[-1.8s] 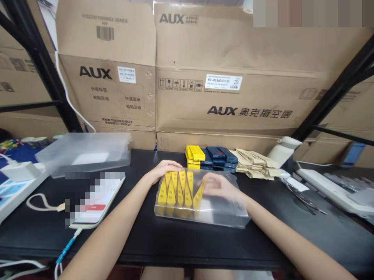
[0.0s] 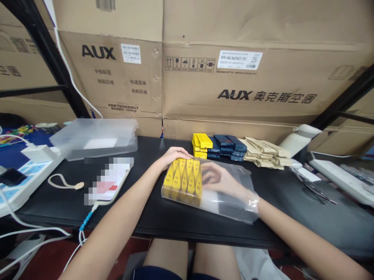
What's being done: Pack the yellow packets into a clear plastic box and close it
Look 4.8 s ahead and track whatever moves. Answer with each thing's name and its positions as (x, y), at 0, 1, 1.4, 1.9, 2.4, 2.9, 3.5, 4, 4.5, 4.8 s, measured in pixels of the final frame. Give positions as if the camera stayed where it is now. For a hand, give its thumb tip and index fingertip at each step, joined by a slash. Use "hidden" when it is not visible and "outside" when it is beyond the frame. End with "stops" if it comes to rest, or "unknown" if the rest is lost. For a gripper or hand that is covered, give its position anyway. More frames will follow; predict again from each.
clear plastic box: (209, 189) (210, 187) (210, 187) (209, 186) (208, 184) (203, 164) (215, 156) (206, 152) (208, 141) (207, 152)
yellow packet: (199, 184) (202, 185) (204, 186) (199, 181) (201, 179) (199, 167) (215, 161) (204, 156) (204, 150) (200, 164)
left hand: (190, 159)/(189, 157) (190, 158)/(189, 156) (190, 158)/(189, 156) (189, 158)/(189, 156) (189, 157)/(189, 155) (181, 148)/(179, 146) (182, 154)/(191, 143) (185, 167)/(194, 152) (172, 145)/(181, 144) (177, 145)/(182, 146)
right hand: (203, 188)/(200, 169) (206, 186)/(198, 166) (207, 198)/(198, 163) (200, 194)/(198, 160) (204, 191)/(199, 160) (251, 145)/(224, 156) (233, 125)/(228, 130) (221, 134)/(220, 132) (238, 129)/(239, 127) (239, 148)/(239, 145)

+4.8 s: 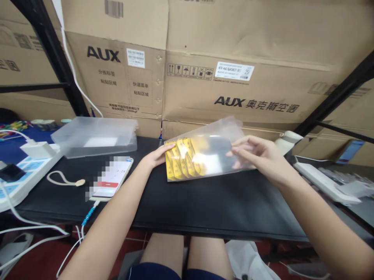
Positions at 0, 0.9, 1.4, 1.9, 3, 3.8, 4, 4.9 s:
clear plastic box: (205, 152) (203, 179) (204, 176) stops
yellow packet: (198, 162) (202, 174) stops
yellow packet: (201, 141) (201, 141) (201, 141) (198, 140) (246, 149) (243, 163) (243, 164) (241, 168)
left hand: (176, 145)/(181, 146) (182, 157)/(183, 154) (182, 151)/(182, 150) (182, 149)/(182, 149) (179, 146)/(180, 148) (179, 145)/(180, 148) (180, 145)/(180, 148) (183, 151)/(183, 150)
right hand: (232, 148)/(233, 146) (220, 163)/(217, 162) (222, 143)/(223, 145) (204, 149)/(197, 141) (248, 150)/(258, 141) (246, 153)/(247, 154) (245, 153)/(246, 155) (239, 156)/(243, 160)

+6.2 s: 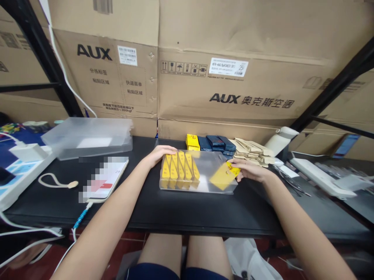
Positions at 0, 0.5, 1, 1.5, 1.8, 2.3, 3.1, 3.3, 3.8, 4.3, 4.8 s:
yellow packet: (224, 175) (217, 176) (210, 175) (209, 175) (209, 171) (211, 168) (217, 172) (218, 173) (220, 175) stops
right hand: (230, 167)/(226, 164) (227, 171)/(221, 165) (221, 170)/(212, 162) (211, 175)/(204, 166) (211, 167)/(206, 165) (212, 161)/(208, 162) (215, 158)/(213, 163) (215, 160)/(215, 164) (215, 163)/(221, 163) (214, 161)/(212, 162) (215, 161)/(214, 163)

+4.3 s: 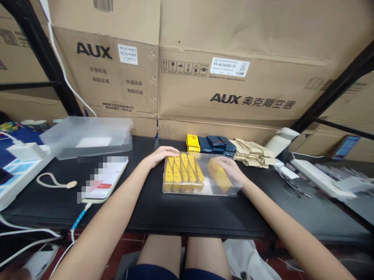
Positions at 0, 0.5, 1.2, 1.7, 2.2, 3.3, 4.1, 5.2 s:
yellow packet: (220, 175) (221, 177) (221, 177) (221, 177) (210, 175) (199, 168) stops
right hand: (214, 161)/(212, 162) (216, 161)/(214, 164) (214, 163)/(214, 163) (213, 162)/(210, 165) (212, 161)/(208, 164) (208, 168)/(201, 160) (210, 168)/(198, 164) (211, 165)/(202, 160)

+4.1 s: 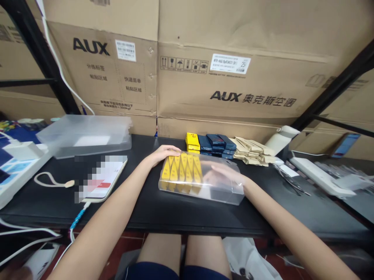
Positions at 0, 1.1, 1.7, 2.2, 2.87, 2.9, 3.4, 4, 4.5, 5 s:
yellow packet: (192, 138) (192, 138) (192, 138) (192, 138) (192, 138) (192, 138) (192, 138) (192, 138) (192, 139) (202, 127)
right hand: (210, 167)/(198, 163) (211, 164)/(202, 158) (210, 168)/(200, 162) (211, 167)/(202, 165) (211, 171)/(199, 166) (211, 171)/(200, 166) (213, 167)/(204, 162) (229, 142)/(228, 142) (194, 145)/(191, 137) (210, 129)/(208, 130)

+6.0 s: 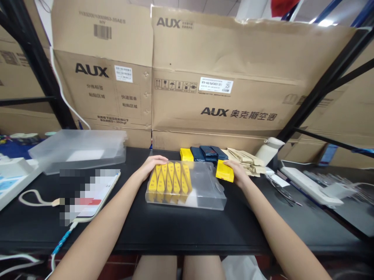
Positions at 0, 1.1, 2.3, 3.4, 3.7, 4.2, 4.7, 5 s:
yellow packet: (225, 171) (216, 180) (206, 191) (208, 191) (206, 191) (199, 193) (194, 190) (191, 188)
right hand: (223, 163)/(223, 162) (219, 168)/(217, 169) (216, 181)/(212, 182) (213, 179)/(211, 180) (211, 179)/(208, 180) (204, 179)/(203, 180) (196, 185)/(192, 178) (194, 189)/(189, 176)

